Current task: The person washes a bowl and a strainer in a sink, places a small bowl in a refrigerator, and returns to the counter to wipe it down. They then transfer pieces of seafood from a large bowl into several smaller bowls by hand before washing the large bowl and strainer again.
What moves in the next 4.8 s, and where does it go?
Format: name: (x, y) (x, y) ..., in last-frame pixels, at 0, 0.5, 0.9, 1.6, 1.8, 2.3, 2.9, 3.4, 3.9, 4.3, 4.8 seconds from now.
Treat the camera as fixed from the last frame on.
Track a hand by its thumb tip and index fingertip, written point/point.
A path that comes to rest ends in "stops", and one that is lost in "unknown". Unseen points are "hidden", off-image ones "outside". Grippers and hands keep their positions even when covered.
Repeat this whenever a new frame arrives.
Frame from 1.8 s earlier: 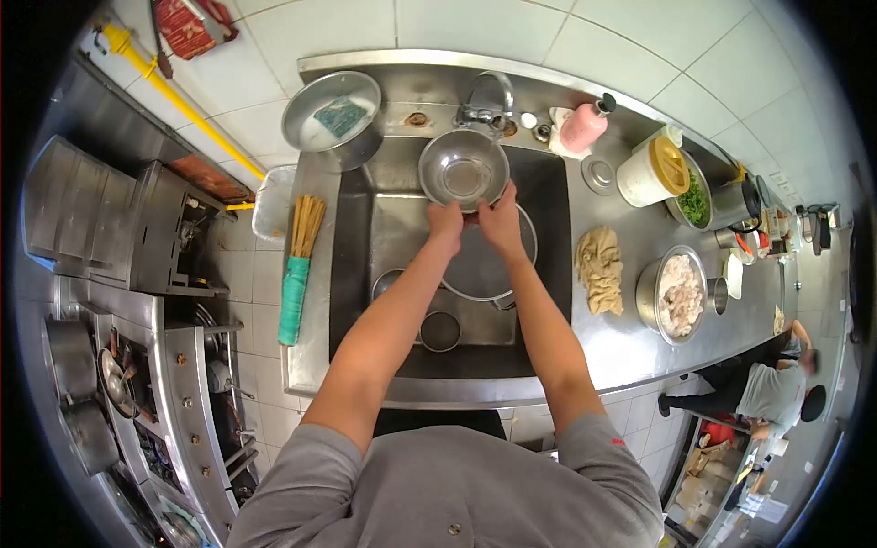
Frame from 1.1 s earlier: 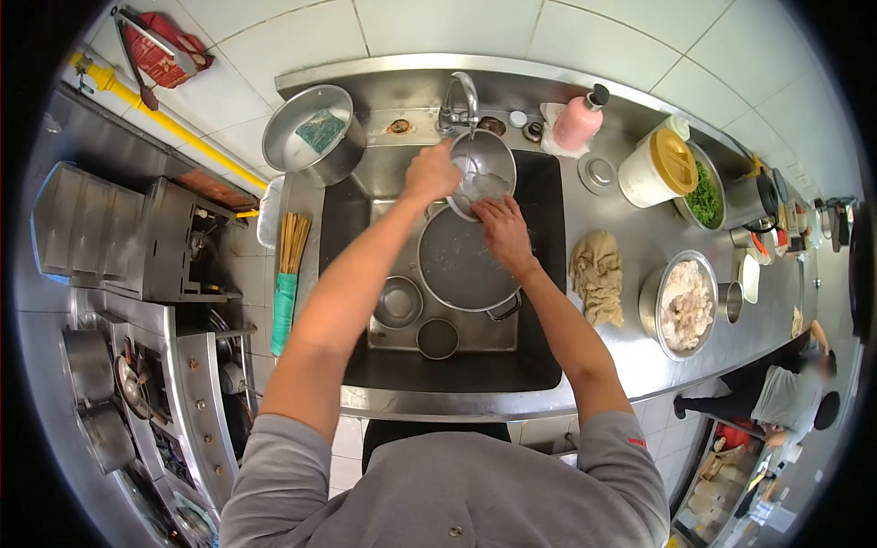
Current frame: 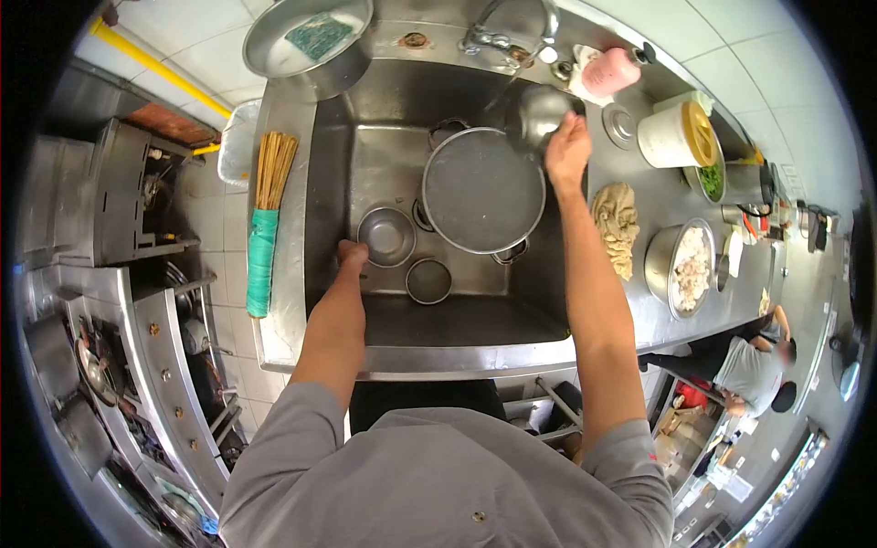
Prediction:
steel mixing bowl: (541, 119) (606, 157) (654, 194) (655, 193) (655, 193) (655, 193) (655, 193) (655, 193) (655, 193) (662, 196) (569, 255)
steel mixing bowl: (385, 237) (389, 149) (510, 164) (549, 128) (558, 150) (562, 106) (545, 100) (485, 98) (431, 173) (540, 148) (433, 234)
left hand: (364, 247)/(358, 248) (357, 181)/(350, 184) (467, 162)/(458, 166) (511, 68)/(504, 55) (515, 61)/(510, 58) (528, 75)/(527, 85) (510, 80)/(513, 65) (458, 68)/(448, 48) (382, 181)/(377, 179) (481, 128)/(485, 121) (389, 248)/(398, 242)
right hand: (575, 112)/(567, 127) (635, 198)/(633, 201) (643, 216)/(653, 204) (526, 158)/(525, 151) (538, 175)/(537, 165) (534, 103)/(526, 102) (519, 157)/(514, 140) (509, 80)/(501, 92) (620, 166)/(591, 172) (645, 199)/(623, 195) (574, 285)/(583, 281)

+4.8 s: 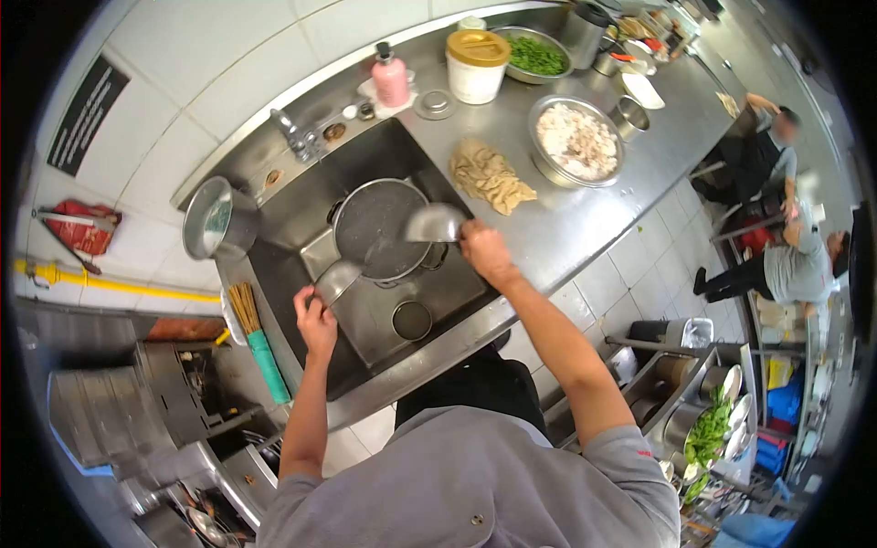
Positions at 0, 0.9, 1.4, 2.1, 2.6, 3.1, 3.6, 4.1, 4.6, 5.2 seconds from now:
steel mixing bowl: (436, 223) (738, 253) (767, 291) (776, 327) (784, 361) hidden hidden hidden hidden hidden
steel mixing bowl: (337, 281) (737, 254) (760, 291) (769, 329) (771, 365) (741, 445) (741, 450) (740, 451) (720, 500) hidden
steel mixing bowl: hidden hidden (743, 441) (743, 441) (743, 441) (743, 441) (743, 441) (739, 450) (721, 499) hidden
left hand: (320, 307)/(321, 300) (715, 247)/(713, 248) (759, 278)/(758, 270) (776, 314)/(775, 310) (791, 339)/(790, 336) (781, 368)/(781, 366) (773, 353)/(773, 351) (769, 403)/(769, 402) (765, 431)/(764, 431) (766, 428)/(766, 425)
right hand: (466, 239)/(469, 231) (736, 282)/(733, 283) (765, 313)/(763, 320) (765, 336)/(764, 343) (776, 366)/(774, 372) (754, 427)/(750, 425) (738, 478)/(733, 479) (747, 439)/(742, 440) (726, 491)/(724, 488) (730, 487)/(727, 486)

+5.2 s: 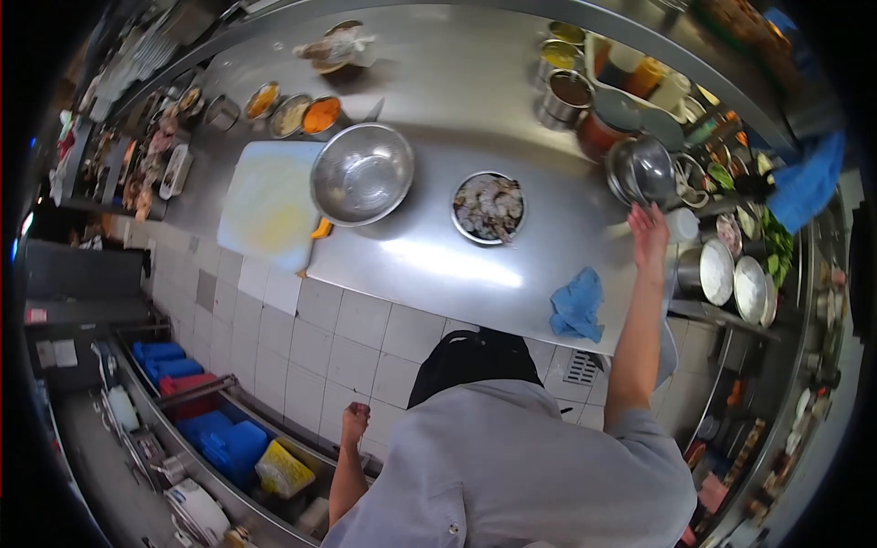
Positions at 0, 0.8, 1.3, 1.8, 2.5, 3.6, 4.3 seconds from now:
blue wiping cloth: (577, 304) (493, 305) (481, 289) (243, 272) (237, 148) (200, 204) (216, 177)
left hand: (364, 407)/(367, 410) (375, 342)/(373, 339) (366, 432)/(367, 435) (312, 423)/(314, 424) (257, 421)/(258, 422) (200, 366)/(202, 367) (200, 344)/(201, 344)
right hand: (649, 208)/(645, 207) (488, 336)/(476, 320) (469, 319)/(458, 306) (234, 271)/(224, 262) (226, 166)/(227, 155) (186, 218)/(187, 213) (210, 140)/(210, 128)

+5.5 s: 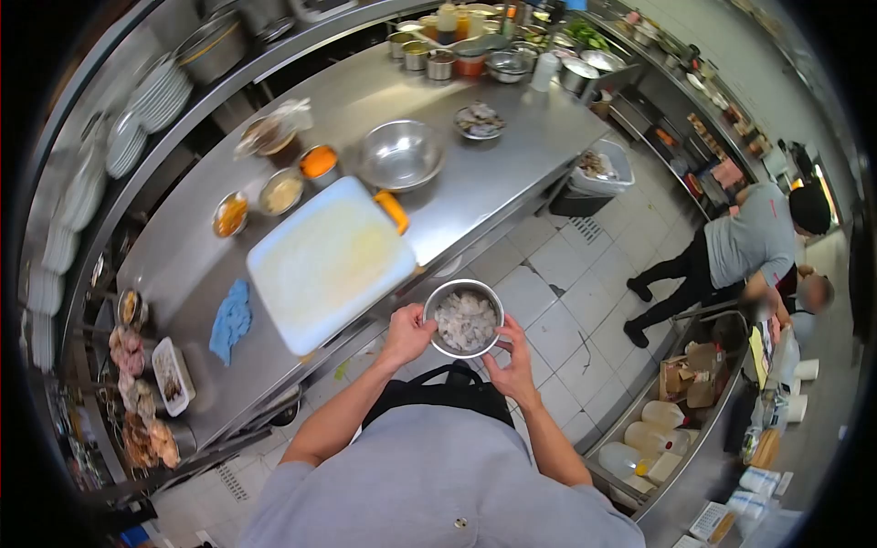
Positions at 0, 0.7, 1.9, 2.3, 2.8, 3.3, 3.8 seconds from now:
small steel bowl: (508, 63) (508, 63) (510, 52) (587, 70) (653, 96) (699, 112) (689, 93)
cylindrical steel container: (463, 318) (605, 221) (674, 144) (659, 113) (674, 83) (721, 106) (717, 108)
clump of peeled shrimp: (465, 321) (603, 224) (672, 150) (658, 120) (682, 114) (701, 110) (691, 92)
left hand: (430, 324)/(423, 327) (552, 155)/(547, 158) (500, 51)/(495, 52) (578, 69)/(578, 70) (652, 95)/(652, 94) (692, 107)/(692, 106) (682, 89)/(682, 88)
right hand: (487, 352)/(495, 329) (634, 222)/(606, 207) (685, 147)/(669, 139) (673, 114)/(657, 107) (679, 87)/(681, 74) (734, 112)/(724, 107) (727, 116)/(718, 108)

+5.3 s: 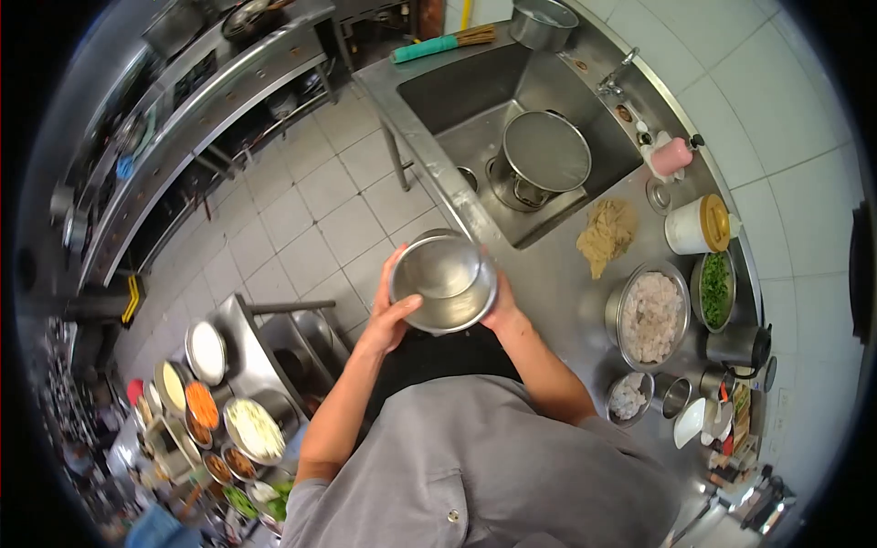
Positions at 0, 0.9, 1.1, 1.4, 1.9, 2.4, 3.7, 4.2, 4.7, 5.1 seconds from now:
cylindrical steel container: (443, 282) (461, 70) (493, 94) (475, 81) (456, 57) (474, 78) (494, 107) (508, 141) (509, 135) (519, 130)
green scouring pad: hidden (546, 25) (546, 25) (544, 23) (555, 22) (615, 87) (562, 124) (539, 156) (539, 149) (554, 150)
left hand: (417, 298)/(407, 253) (453, 62)/(437, 57) (485, 89)/(480, 79) (467, 76)/(471, 71) (448, 55)/(455, 47) (463, 70)/(468, 62) (497, 89)/(499, 89) (527, 117)/(525, 117) (540, 113)/(539, 114) (531, 93)/(530, 95)
right hand: (485, 248)/(455, 248) (600, 83)/(597, 83) (587, 55)/(590, 62) (546, 11)/(556, 14) (552, 4)/(557, 5) (601, 56)/(602, 62) (550, 90)/(562, 95) (529, 144)/(551, 130) (530, 138)/(552, 125) (537, 133)/(561, 122)

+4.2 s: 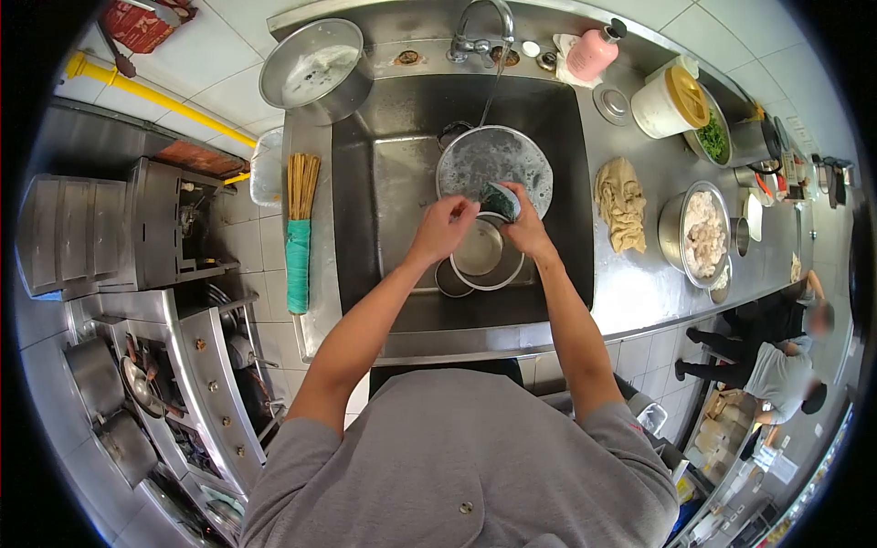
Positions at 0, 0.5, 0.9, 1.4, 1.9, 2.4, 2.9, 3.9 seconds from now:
cylindrical steel container: (485, 251) (482, 248) (486, 238) (470, 242) (443, 222) (427, 207) (438, 226) (470, 266)
green scouring pad: (499, 203) (492, 198) (508, 188) (494, 184) (485, 170) (425, 223) (407, 237) hidden
left hand: (475, 216)/(469, 213) (471, 187)/(469, 186) (434, 174)/(434, 175) (450, 183)/(449, 181) (390, 207)/(429, 203) (383, 192)/(412, 189) (405, 176)/(436, 193) (447, 235)/(459, 243)
right hand: (500, 228)/(498, 188) (498, 225)/(493, 184) (502, 220)/(500, 173) (489, 218)/(490, 163) (478, 184)/(491, 152) (415, 223)/(402, 205) (425, 270)/(410, 237) (438, 302)/(444, 285)

